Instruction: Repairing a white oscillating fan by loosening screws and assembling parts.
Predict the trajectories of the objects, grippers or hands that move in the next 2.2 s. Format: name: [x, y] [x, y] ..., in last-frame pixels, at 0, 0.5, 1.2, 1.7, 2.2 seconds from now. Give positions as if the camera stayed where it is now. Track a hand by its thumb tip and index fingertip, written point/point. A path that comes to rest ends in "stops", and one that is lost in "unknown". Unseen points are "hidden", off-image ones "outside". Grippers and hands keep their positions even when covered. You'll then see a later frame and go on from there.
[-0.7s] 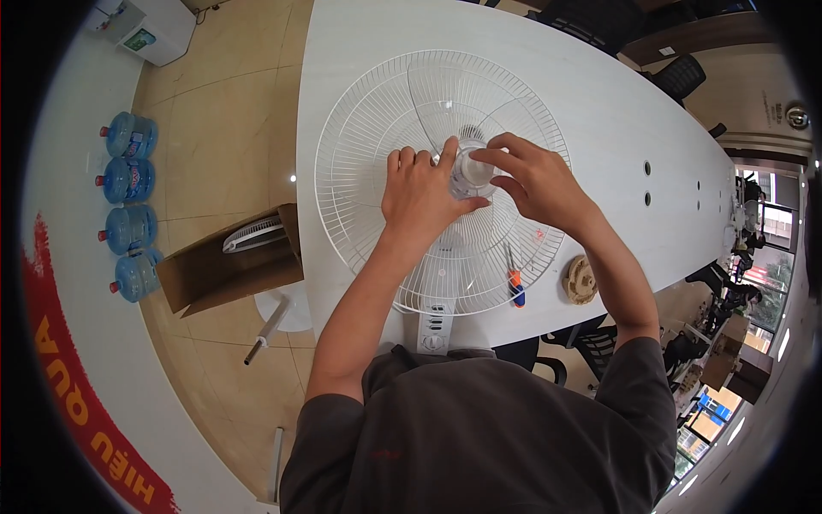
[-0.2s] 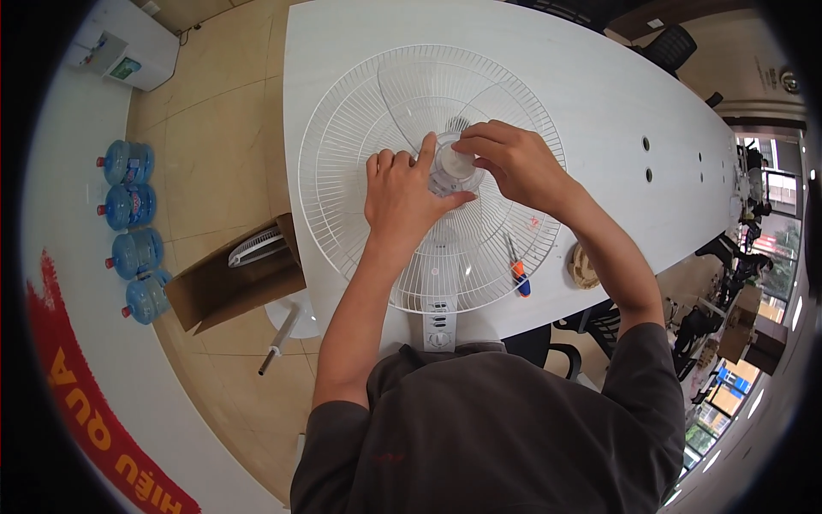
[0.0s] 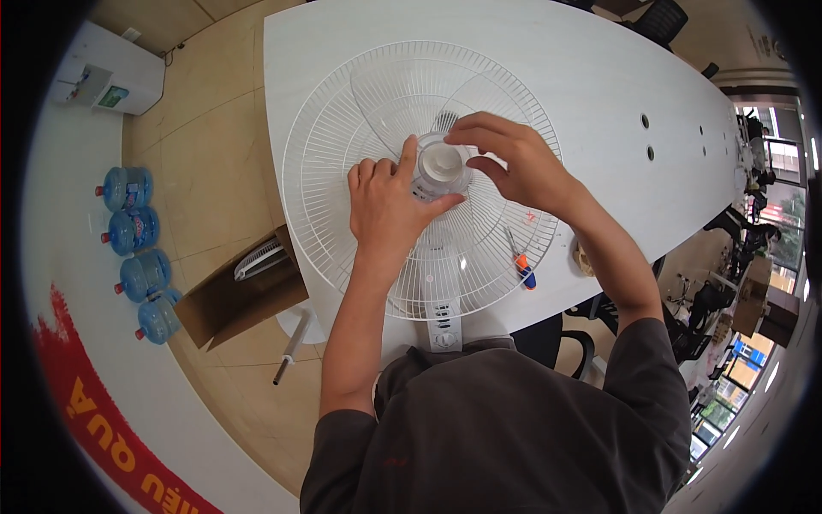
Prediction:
left hand: [456, 206]/[411, 142] [443, 215]/[399, 147] [449, 222]/[400, 154] [447, 228]/[398, 158] [444, 228]/[395, 158]
right hand: [474, 163]/[453, 144] [539, 216]/[543, 200] [530, 208]/[532, 194] [528, 208]/[531, 196] [516, 204]/[525, 189]

